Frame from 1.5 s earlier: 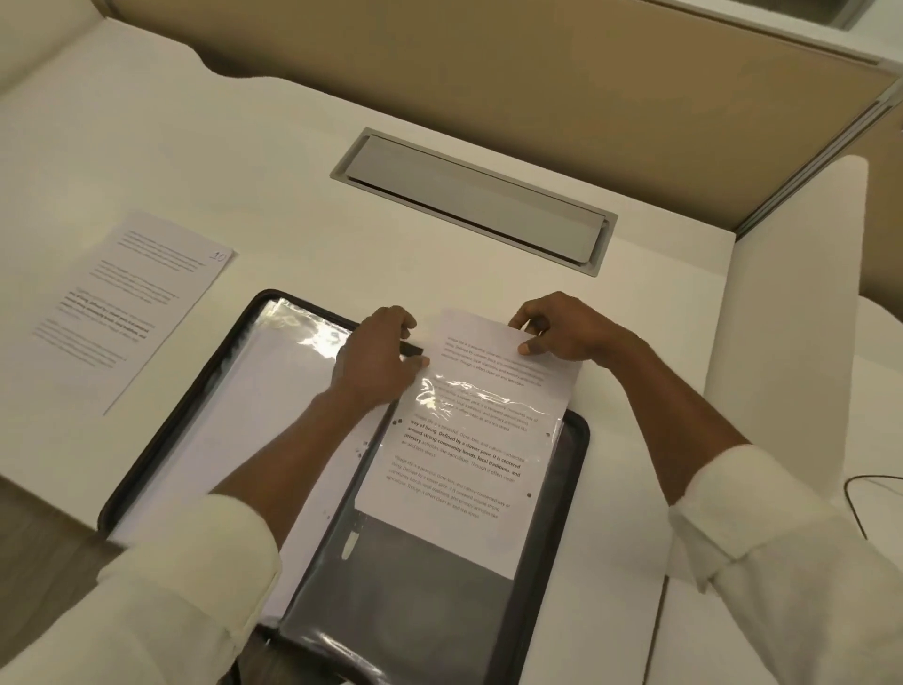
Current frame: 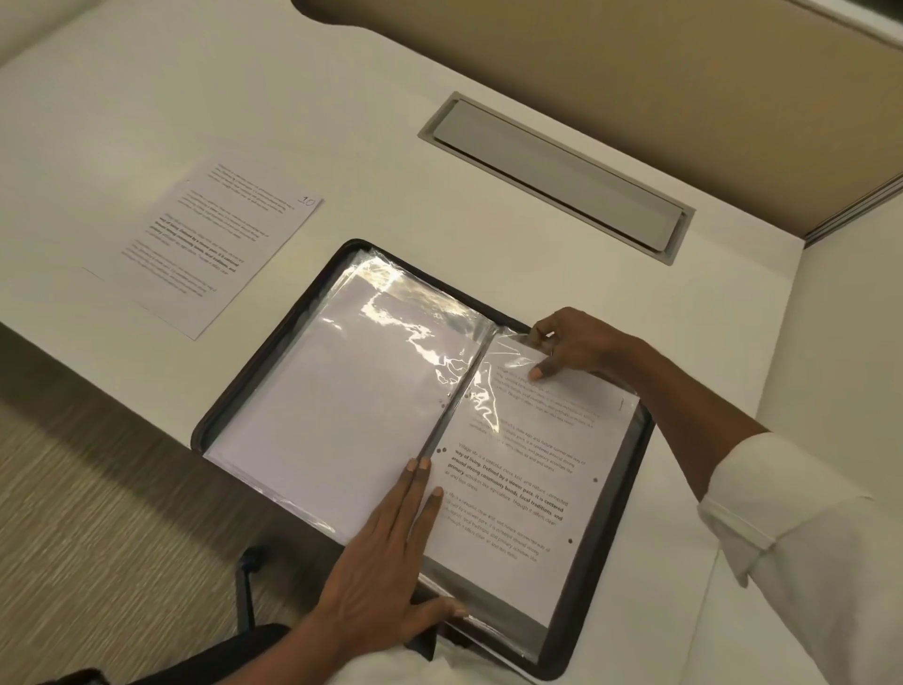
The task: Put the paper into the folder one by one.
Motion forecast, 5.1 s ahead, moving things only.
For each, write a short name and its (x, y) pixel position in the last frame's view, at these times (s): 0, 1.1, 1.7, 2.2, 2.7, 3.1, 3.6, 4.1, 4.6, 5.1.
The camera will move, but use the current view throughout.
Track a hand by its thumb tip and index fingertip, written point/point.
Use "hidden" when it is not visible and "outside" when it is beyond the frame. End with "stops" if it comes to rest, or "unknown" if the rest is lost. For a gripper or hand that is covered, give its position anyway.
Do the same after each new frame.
printed paper sheet: (522, 473) (512, 502) (512, 503) (529, 516) (520, 475) (386, 417) (337, 396) (339, 385) stops
printed paper sheet numbered 10: (206, 240) (206, 240) (206, 240) (206, 240) (206, 240) (206, 240) (206, 240) (206, 240) (217, 236) (231, 254)
left hand: (472, 599)/(437, 482) (468, 603)/(437, 489) (479, 588)/(444, 480) (559, 546)/(491, 477) (557, 515)/(518, 485) (341, 371)/(313, 358) (300, 366)/(272, 365) (278, 335)/(239, 348) (174, 247)/(146, 258) (178, 187)/(142, 194)
right hand: (531, 380)/(533, 360) (534, 394)/(535, 373) (592, 418)/(616, 399) (581, 512)/(591, 478) (575, 580)/(516, 486) (402, 549)/(408, 447) (317, 447)/(359, 389) (313, 388)/(330, 369) (246, 315)/(271, 293) (256, 234)/(305, 246)

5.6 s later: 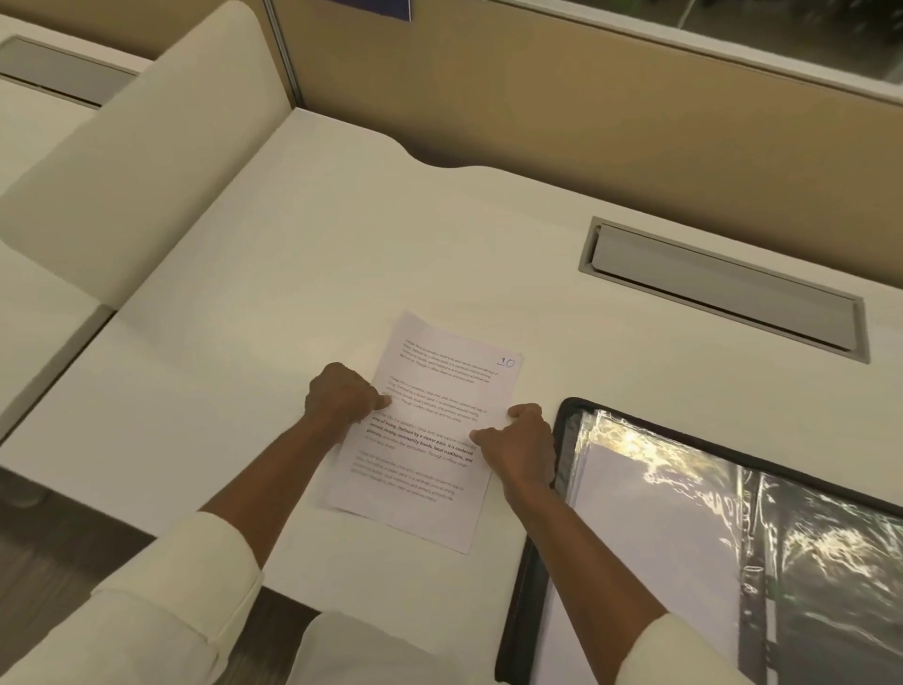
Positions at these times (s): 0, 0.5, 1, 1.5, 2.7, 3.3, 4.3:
printed paper sheet numbered 10: (427, 428) (427, 431) (499, 495) (630, 572) (778, 590) (872, 394) (826, 402)
left hand: (397, 405)/(369, 403) (373, 424)/(378, 404) (465, 466)/(462, 452) (614, 539)/(602, 518) (780, 582)/(765, 569) (823, 540)/(808, 547) outside/(862, 513)
right hand: (472, 430)/(513, 413) (477, 438)/(498, 430) (562, 532)/(574, 517) (708, 620)/(706, 587) outside/(883, 586) outside outside/(902, 386)

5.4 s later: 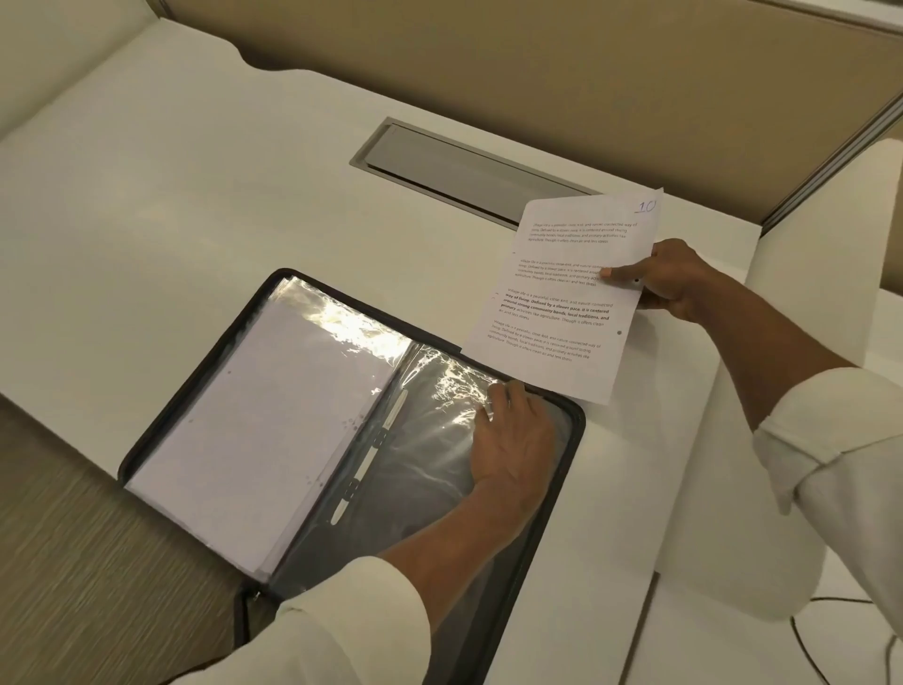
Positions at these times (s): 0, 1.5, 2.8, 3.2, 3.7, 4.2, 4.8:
printed paper sheet numbered 10: (567, 294) (552, 272) (492, 304) (493, 313) (499, 325) (500, 340) (496, 363)
left hand: (520, 433)/(520, 405) (515, 425)/(514, 408) (536, 412)/(522, 412) (535, 418)/(522, 419) (514, 428)/(488, 410) (517, 465)/(477, 412) (436, 358)/(417, 351)
right hand: (599, 277)/(607, 264) (584, 254)/(584, 239) (539, 321)/(544, 315) (532, 337)/(539, 329) (538, 360)/(543, 347) (549, 328)/(559, 331) (551, 363)/(555, 344)

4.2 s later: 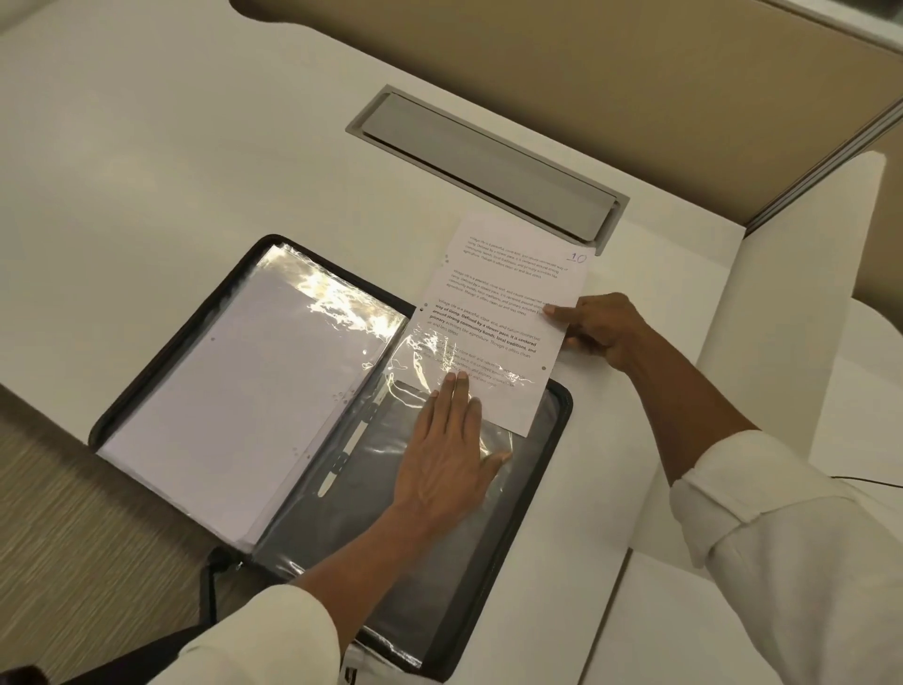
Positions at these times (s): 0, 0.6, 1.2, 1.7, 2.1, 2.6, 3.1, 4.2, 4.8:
printed paper sheet numbered 10: (494, 322) (490, 345) (467, 379) (453, 404) (444, 416) (436, 428) (431, 447) (396, 498) (392, 494)
left hand: (507, 445)/(468, 392) (432, 336)/(413, 328) (441, 313)/(431, 296) (436, 309)/(428, 296) (426, 327)/(426, 296) (397, 406)/(374, 335) (358, 528)/(329, 427) (337, 587)/(301, 461) (315, 542)/(309, 465)
right hand: (544, 312)/(553, 317) (543, 347)/(547, 330) (537, 345)/(548, 334) (532, 366)/(547, 331) (486, 349)/(500, 316) (448, 350)/(464, 313) (444, 380)/(458, 336) (426, 392)/(437, 369) (425, 383)/(439, 351)

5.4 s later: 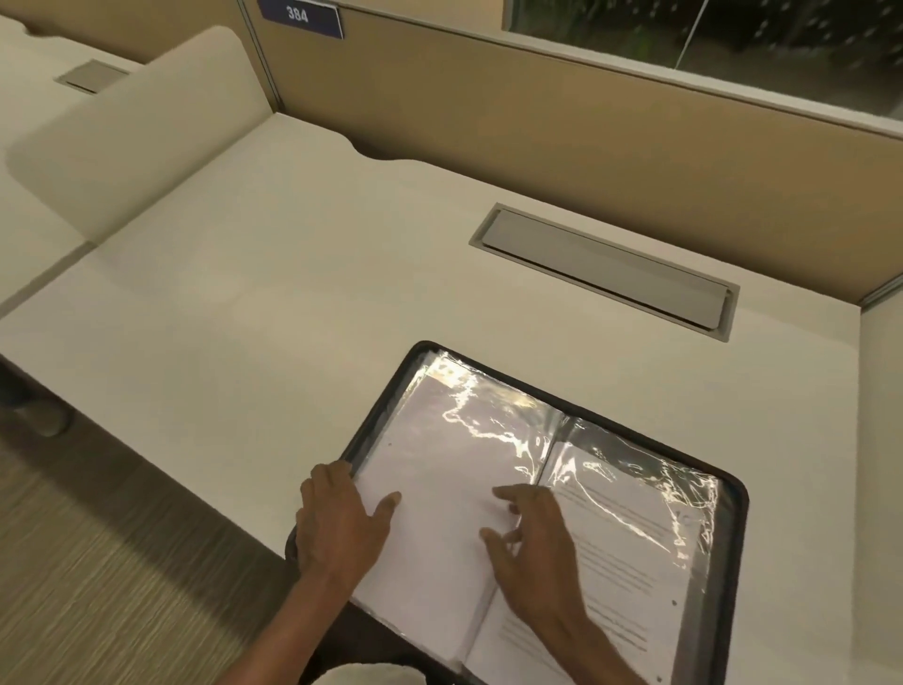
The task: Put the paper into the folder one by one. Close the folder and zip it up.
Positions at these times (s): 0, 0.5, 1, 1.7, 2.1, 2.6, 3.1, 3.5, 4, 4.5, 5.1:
navy zip folder with plastic sleeves: (519, 537) (519, 537) (519, 537) (519, 537) (519, 537) (519, 537) (519, 537) (519, 537) (509, 533) (472, 447) (519, 421)
left hand: (399, 493)/(349, 472) (400, 488)/(351, 460) (427, 506)/(426, 490) outside/(651, 636) (575, 660)/(569, 538) (570, 665)/(573, 546) (550, 657)/(561, 543) (395, 472)/(358, 434) (383, 433)/(356, 439) (374, 334)/(365, 336) (539, 382)/(521, 306)
right hand: (483, 536)/(493, 495) (451, 530)/(475, 490) (457, 466)/(468, 469) (663, 575)/(663, 550) (671, 600)/(673, 573) (650, 616)/(688, 568) (622, 633)/(651, 571) (637, 596)/(659, 574) (644, 597)/(706, 609) (595, 506)/(639, 510) (605, 449)/(617, 440)

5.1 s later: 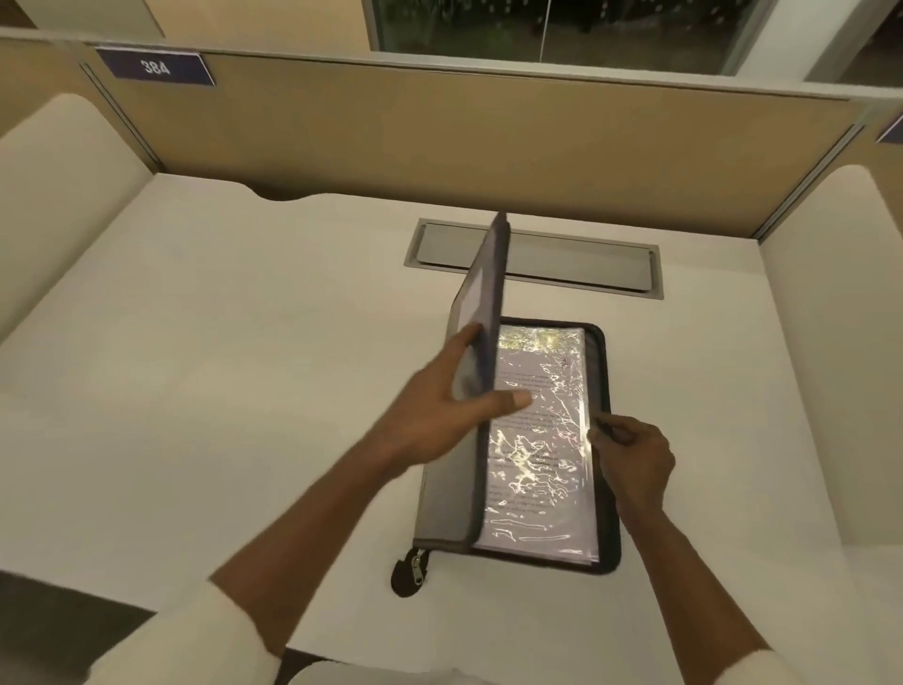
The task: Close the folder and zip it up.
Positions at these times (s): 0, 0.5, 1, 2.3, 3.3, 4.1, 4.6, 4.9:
left hand: (528, 397)/(483, 323) (632, 467)/(565, 381) (573, 478)/(552, 413) (367, 533)/(376, 528) (376, 552)/(381, 539) (367, 549)/(378, 530) (368, 560)/(378, 536) (376, 518)/(376, 507)
right hand: (590, 431)/(598, 419) (628, 420)/(610, 429) (597, 450)/(606, 430) (459, 555)/(462, 546) (401, 562)/(417, 553) (525, 573)/(530, 586) (616, 545)/(615, 558) (609, 508)/(615, 510)

